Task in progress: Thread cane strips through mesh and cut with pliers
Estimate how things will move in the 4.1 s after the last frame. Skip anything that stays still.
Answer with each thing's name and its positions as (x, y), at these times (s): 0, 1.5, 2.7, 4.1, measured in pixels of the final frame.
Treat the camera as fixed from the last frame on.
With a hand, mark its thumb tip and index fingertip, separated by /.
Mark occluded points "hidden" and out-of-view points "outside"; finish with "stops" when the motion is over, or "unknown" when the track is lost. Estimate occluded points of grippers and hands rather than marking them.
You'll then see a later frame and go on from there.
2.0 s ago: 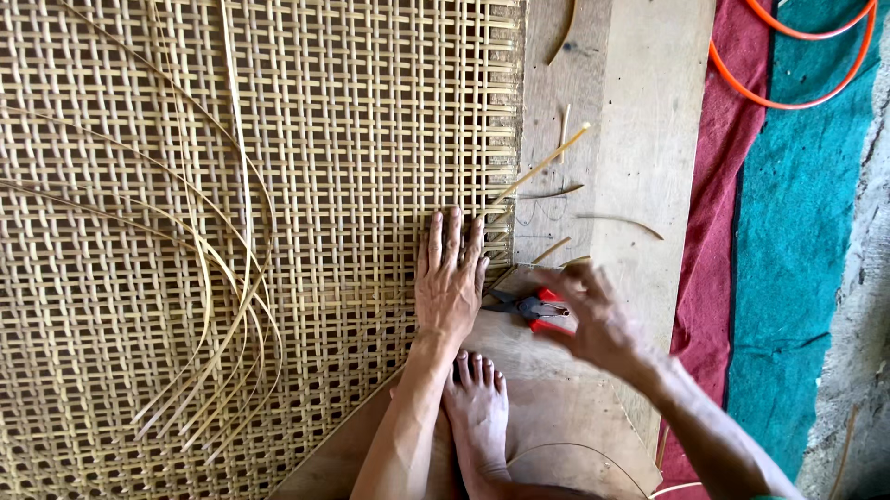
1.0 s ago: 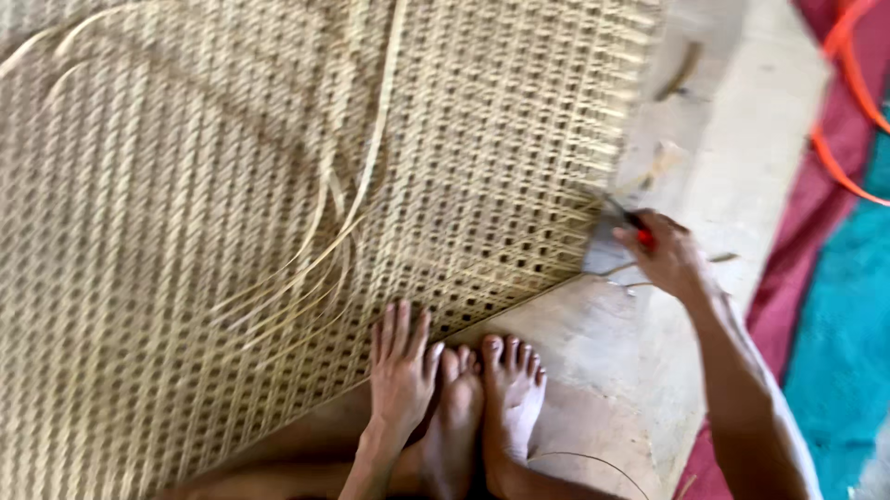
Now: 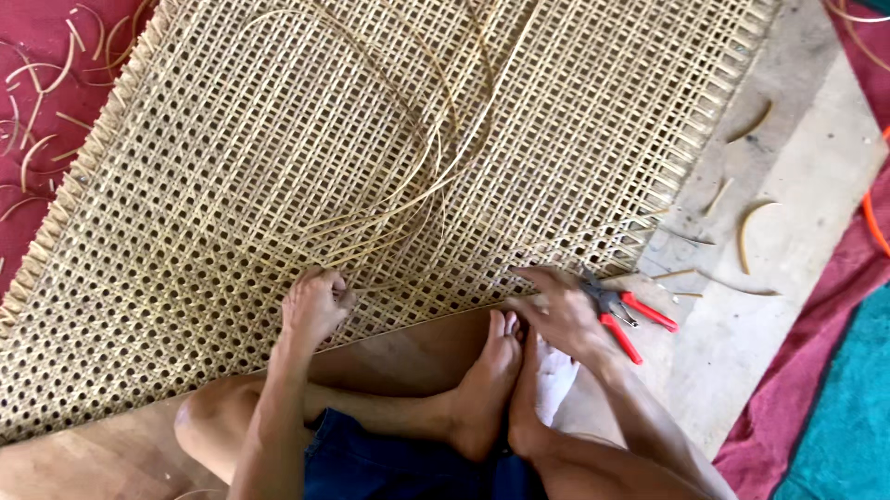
long thin cane strip: (364, 287) (298, 320) (313, 324) (329, 286)
left hand: (352, 296)/(341, 293) (279, 346)/(271, 346) (329, 325)/(329, 321) (349, 303)/(348, 299)
right hand: (512, 300)/(514, 267) (410, 269)/(407, 272) (346, 297)/(356, 293) (364, 281)/(375, 279)

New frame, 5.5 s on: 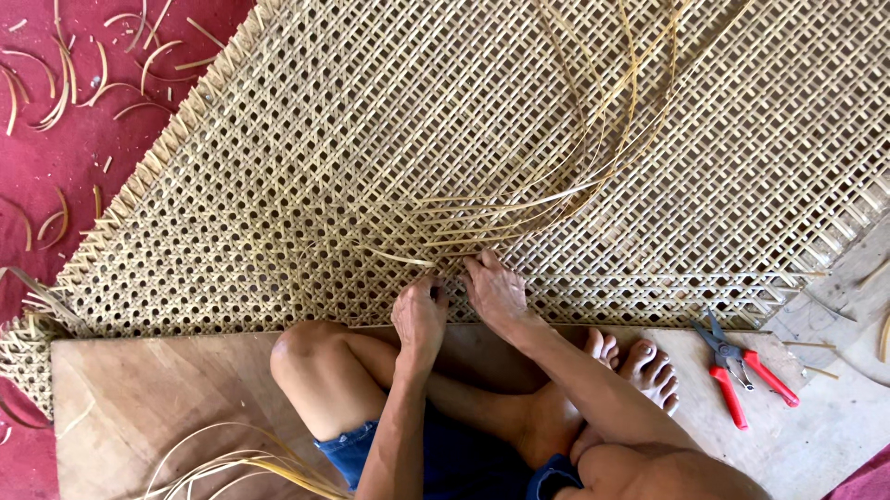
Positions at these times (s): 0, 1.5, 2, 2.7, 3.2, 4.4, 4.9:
long thin cane strip: (428, 264) (434, 261) (437, 262) (507, 263) (670, 263) (682, 284) (552, 334)
left hand: (439, 291)/(440, 288) (465, 296)/(463, 289) (468, 286)/(472, 281) (411, 291)/(420, 278) (416, 276)/(419, 273) (568, 284)/(566, 265) (488, 317)/(490, 311)
right hand: (461, 278)/(468, 269) (485, 265)/(489, 263) (482, 269)/(489, 262) (495, 275)/(500, 255) (839, 265)/(829, 261) (799, 281)/(780, 284) (580, 306)/(572, 316)

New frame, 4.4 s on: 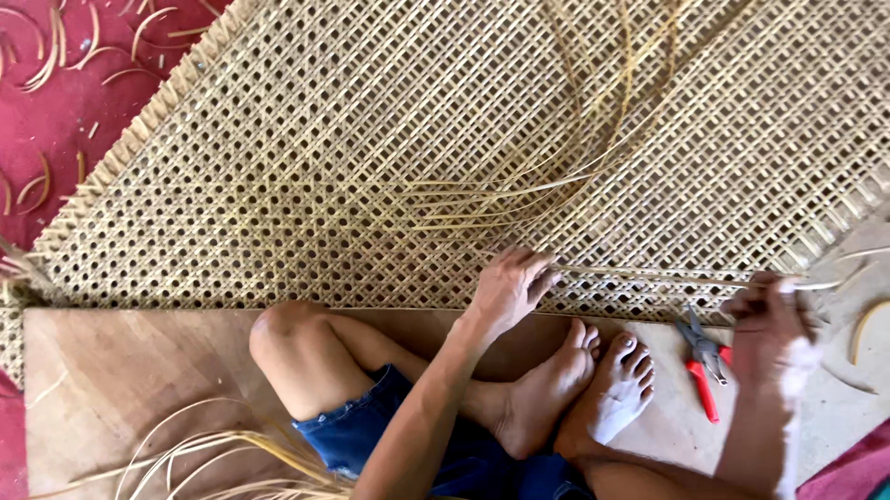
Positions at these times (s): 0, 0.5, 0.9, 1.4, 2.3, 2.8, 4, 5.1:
long thin cane strip: (667, 276) (543, 321) (495, 278) (458, 271) (424, 272) (437, 269) (474, 254) (615, 254)
left hand: (556, 272)/(555, 253) (475, 301)/(477, 296) (493, 280)/(500, 278) (488, 282)/(486, 279) (505, 279)/(504, 268) (515, 273)/(515, 265) (510, 274)/(512, 269) (589, 265)/(586, 255)
right hand: (781, 277)/(762, 281) (566, 295)/(558, 305) (511, 278)/(510, 269) (499, 257)/(502, 264) (521, 259)/(528, 253) (529, 245)/(530, 240) (525, 260)/(531, 255) (649, 244)/(654, 244)

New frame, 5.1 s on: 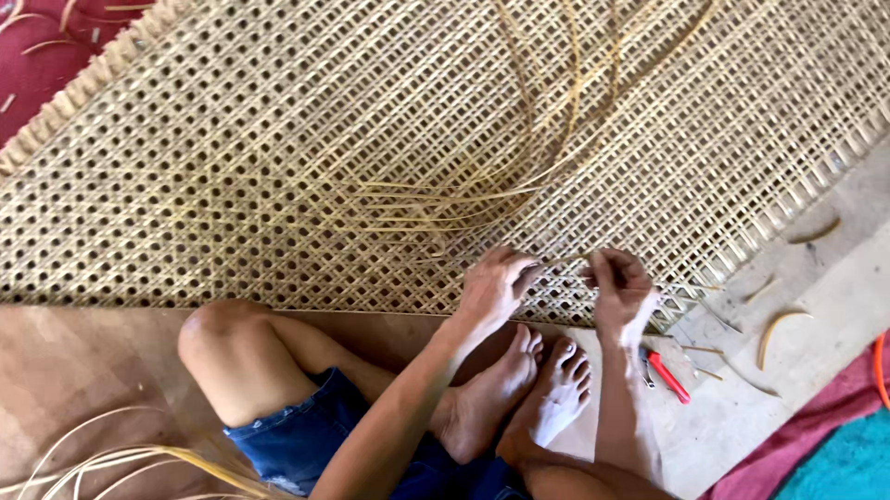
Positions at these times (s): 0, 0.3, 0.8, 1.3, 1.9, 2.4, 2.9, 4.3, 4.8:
long thin cane strip: (563, 261) (479, 268) (482, 268) (555, 252) (581, 265) (636, 271) stops
left hand: (540, 273)/(537, 263) (473, 287)/(473, 280) (471, 289)/(477, 282) (442, 276)/(448, 268) (446, 251)/(454, 243) (441, 255)/(431, 227) (435, 235)/(431, 223) (362, 185)/(405, 192) (322, 154)/(364, 165)
right hand: (595, 255)/(599, 255) (499, 258)/(499, 256) (491, 268)/(495, 263) (608, 258)/(610, 257) (691, 267)/(687, 268) (778, 281)/(786, 270) (564, 208)/(563, 193) (559, 209)/(557, 198) (555, 205)/(556, 194)

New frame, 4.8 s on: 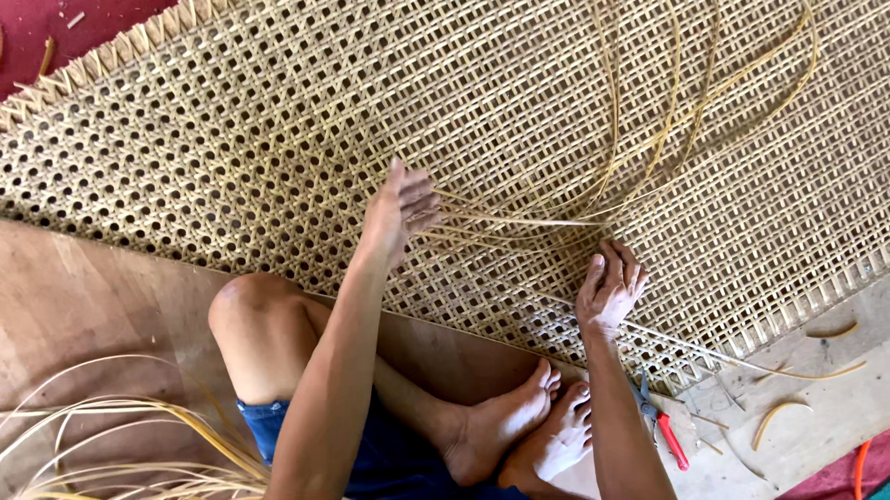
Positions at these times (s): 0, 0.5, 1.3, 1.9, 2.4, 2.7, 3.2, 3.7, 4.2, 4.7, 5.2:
left hand: (397, 157)/(427, 174) (389, 142)/(433, 163) (347, 60)/(390, 96) (352, 92)/(395, 120) (352, 83)/(395, 118) (376, 128)/(413, 154) (391, 177)/(428, 194) (390, 181)/(426, 195) (400, 197)/(433, 207) (351, 193)/(402, 198) (335, 158)/(388, 170)

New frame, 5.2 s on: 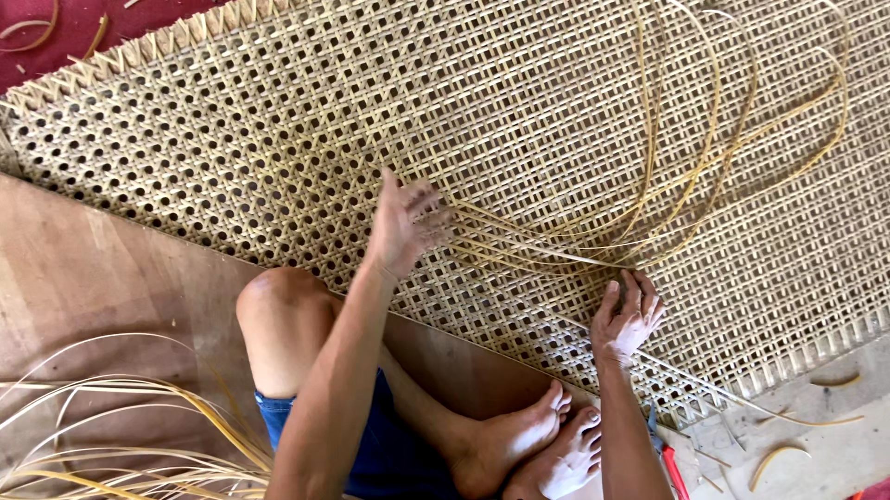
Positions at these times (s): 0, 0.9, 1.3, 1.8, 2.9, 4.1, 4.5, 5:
left hand: (386, 162)/(428, 178) (424, 94)/(444, 131) (441, 107)/(467, 139) (456, 78)/(478, 111) (472, 13)/(484, 50) (483, 91)/(501, 118) (507, 149)/(519, 166) (532, 177)/(537, 189)

